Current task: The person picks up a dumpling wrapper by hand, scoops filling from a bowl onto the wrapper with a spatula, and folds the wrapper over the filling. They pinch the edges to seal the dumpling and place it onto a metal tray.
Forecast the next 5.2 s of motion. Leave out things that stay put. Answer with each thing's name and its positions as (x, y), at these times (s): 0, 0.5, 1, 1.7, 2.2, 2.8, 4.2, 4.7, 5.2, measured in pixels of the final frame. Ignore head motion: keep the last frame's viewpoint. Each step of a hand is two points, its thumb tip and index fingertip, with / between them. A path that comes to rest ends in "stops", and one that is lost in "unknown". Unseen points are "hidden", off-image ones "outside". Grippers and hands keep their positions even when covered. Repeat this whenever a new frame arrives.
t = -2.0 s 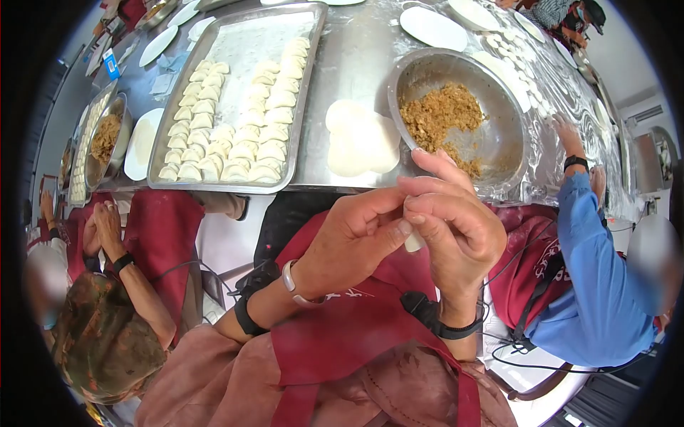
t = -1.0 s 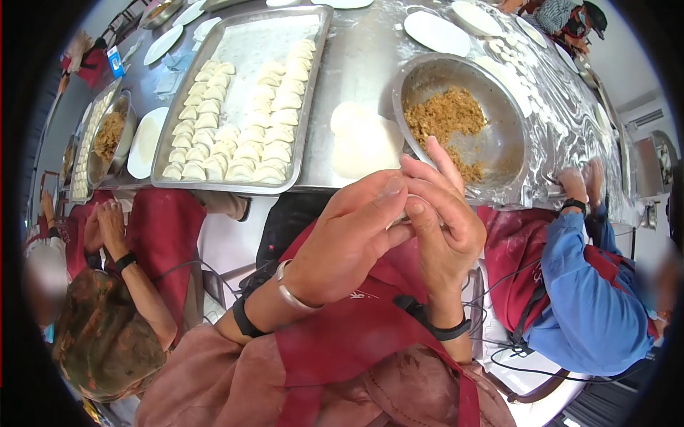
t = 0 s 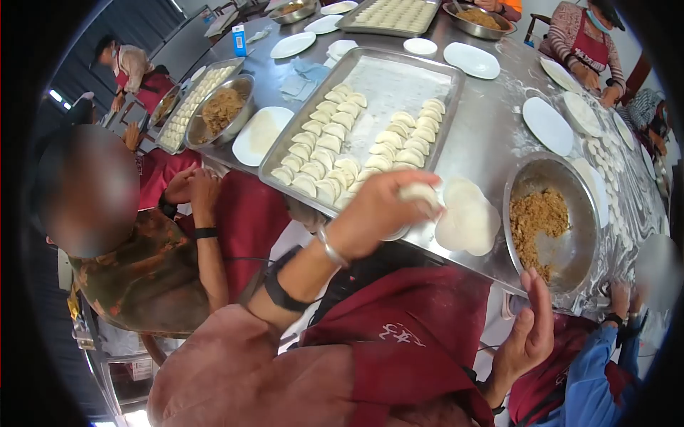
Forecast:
folded white dumpling: (419, 196) (358, 145) (359, 151) (356, 152) stops
round dumpling wrapper: hidden hidden hidden hidden hidden hidden (464, 262) (480, 279) (479, 294)
flat metal spatula: hidden hidden hidden hidden hidden hidden (551, 293) (538, 273) (580, 242)
left hand: (424, 212)/(437, 187) (355, 149)/(364, 138) (353, 148)/(366, 143) (348, 156)/(363, 149) (421, 226)/(432, 218) (430, 291)/(433, 285) (460, 269)/(472, 257) (476, 285)/(484, 272) (478, 294)/(486, 285)
right hand: (528, 306)/(537, 277) (512, 314)/(517, 299) (508, 316)/(515, 298) (506, 319)/(511, 303) (468, 267)/(477, 245) (455, 208)/(462, 188) (507, 306)/(526, 291) (527, 292)/(536, 280) (590, 243)/(588, 240)

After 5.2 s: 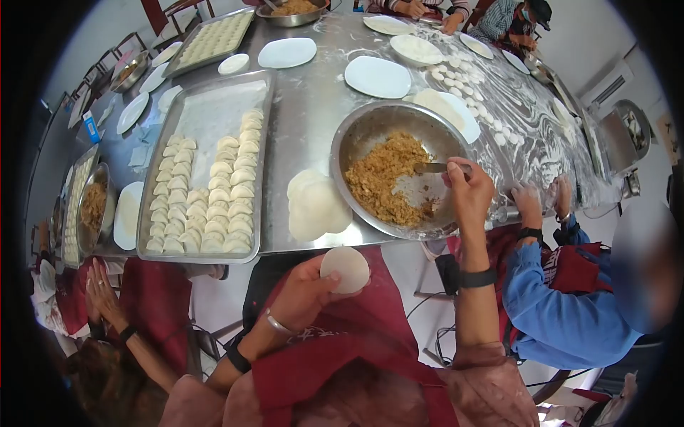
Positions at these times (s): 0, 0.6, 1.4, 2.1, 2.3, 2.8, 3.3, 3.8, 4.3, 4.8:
round dumpling wrapper: (345, 270) (332, 268) (343, 197) (322, 200) (328, 207) (328, 210) (345, 229) (341, 241) (345, 246) (340, 247)
flat metal spatula: (440, 168) (419, 174) (432, 186) (376, 231) (370, 231) (406, 201) (396, 232) (409, 236) (402, 248) (423, 218)
left hand: (340, 272)/(351, 258) (322, 262)/(340, 254) (317, 177)/(351, 170) (291, 186)/(327, 174) (304, 196)/(331, 181) (302, 198)/(328, 184) (317, 206)/(351, 199) (313, 217)/(353, 213) (314, 218)/(356, 218) (312, 222)/(348, 221)
right hand: (452, 163)/(450, 161) (433, 167)/(429, 165) (454, 189)/(442, 182) (409, 257)/(406, 240) (402, 253)/(399, 238) (432, 237)/(432, 225) (440, 226)/(430, 220) (454, 229)/(443, 223) (448, 233)/(436, 228) (453, 222)/(449, 215)

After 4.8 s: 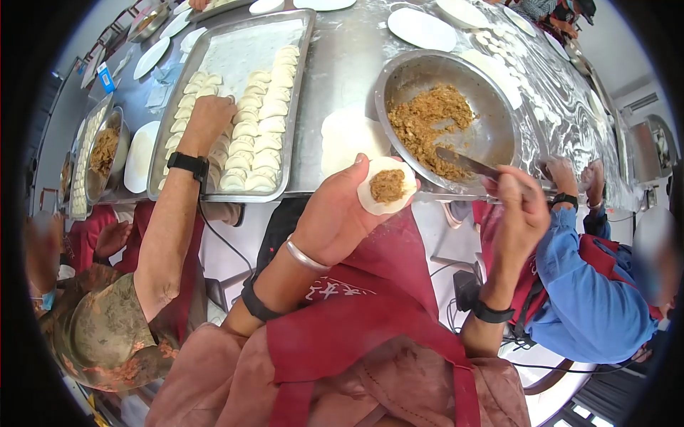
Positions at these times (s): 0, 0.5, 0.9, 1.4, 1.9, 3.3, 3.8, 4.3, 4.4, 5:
round dumpling wrapper: (386, 186) (393, 184) (389, 188) (391, 149) (394, 155) (393, 181) (384, 188) (395, 173) (394, 172) (396, 185)
left hand: (359, 154)/(397, 159) (355, 149)/(401, 152) (405, 201)/(410, 171) (389, 157)/(392, 125) (390, 169)/(387, 130) (396, 189)/(400, 151) (383, 197)/(398, 164) (399, 195)/(399, 158) (393, 188)/(398, 156) (399, 202)/(405, 158)
right hand: (507, 177)/(503, 169) (407, 220)/(408, 201) (401, 193)/(410, 180) (421, 165)/(441, 134) (406, 171)/(419, 146) (405, 186)/(416, 161) (398, 195)/(403, 175) (409, 182)/(414, 166) (404, 183)/(413, 165) (405, 186)/(417, 160)

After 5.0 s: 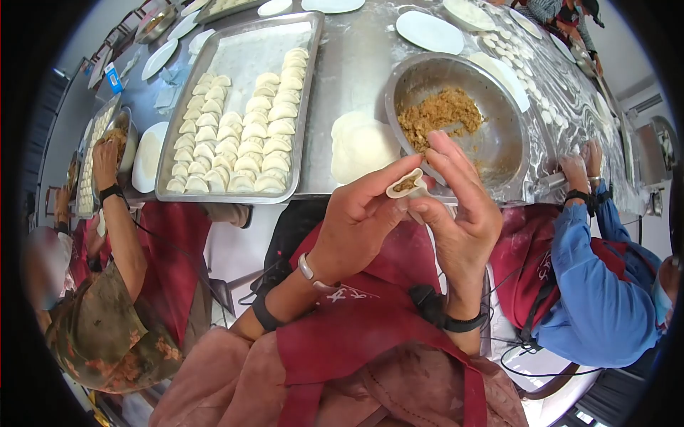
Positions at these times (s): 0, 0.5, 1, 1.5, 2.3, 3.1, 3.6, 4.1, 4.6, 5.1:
round dumpling wrapper: (407, 187) (408, 200) (407, 195) (398, 196) (394, 191) (412, 193) (380, 222) (384, 208) (385, 169) (400, 139)
left hand: (410, 205)/(416, 160) (402, 207)/(410, 153) (406, 205)/(399, 145) (398, 211)/(403, 166) (409, 206)/(407, 159) (393, 183)/(416, 167) (366, 206)/(389, 189) (368, 185)/(396, 179) (365, 139)/(395, 148) (371, 105)/(409, 118)
right hand: (417, 188)/(428, 162) (402, 201)/(411, 178) (397, 197)/(401, 176) (383, 203)/(392, 171) (398, 188)/(392, 176) (411, 196)/(417, 154) (520, 209)/(525, 196) (501, 158)/(517, 147) (516, 119)/(539, 123) (517, 131)/(532, 129)

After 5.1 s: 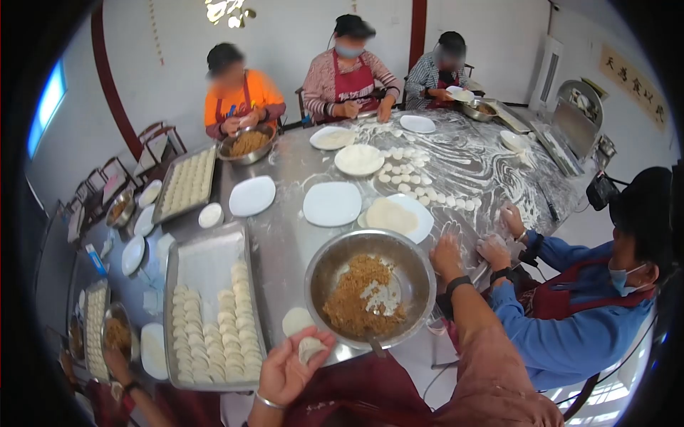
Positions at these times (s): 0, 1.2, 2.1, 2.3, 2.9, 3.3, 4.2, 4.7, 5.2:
round dumpling wrapper: (310, 348) (325, 339) (327, 346) (326, 345) (326, 350) (327, 352) (322, 350) (317, 350) (322, 353)
left hand: (285, 337)/(313, 330) (324, 350)/(326, 321) (326, 352)/(328, 328) (324, 352)/(328, 328) (328, 355)/(332, 335) (329, 356)/(334, 343) (327, 359)/(323, 331) (326, 356)/(321, 327) (314, 352)/(325, 326)
right hand: (431, 249)/(445, 236) (329, 339)/(328, 331) (326, 345)/(321, 335) (327, 345)/(323, 334) (324, 349)/(322, 340) (322, 351)/(322, 344) (312, 355)/(312, 337) (315, 355)/(315, 331) (315, 359)/(314, 327)

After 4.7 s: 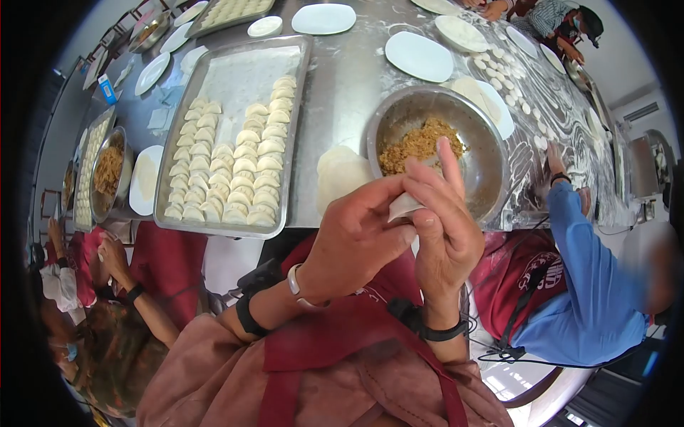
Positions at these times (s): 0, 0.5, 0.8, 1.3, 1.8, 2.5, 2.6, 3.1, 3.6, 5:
round dumpling wrapper: (405, 209) (406, 216) (408, 206) (409, 203) (409, 209) (387, 233) (396, 229) (406, 218) (402, 227) (366, 205)
left hand: (414, 224)/(417, 176) (395, 211)/(418, 177) (394, 212)/(415, 171) (397, 211)/(420, 166) (376, 192)/(422, 175) (375, 183)/(420, 199) (374, 184)/(418, 197) (384, 197)/(419, 188) (379, 191)/(416, 200) (355, 199)/(378, 188)
right hand: (413, 217)/(412, 178) (403, 223)/(405, 174) (411, 215)/(414, 167) (417, 203)/(428, 187) (412, 205)/(418, 184) (392, 239)/(392, 222) (391, 230)/(391, 219) (405, 211)/(408, 201) (401, 219)/(402, 202) (359, 219)/(371, 180)

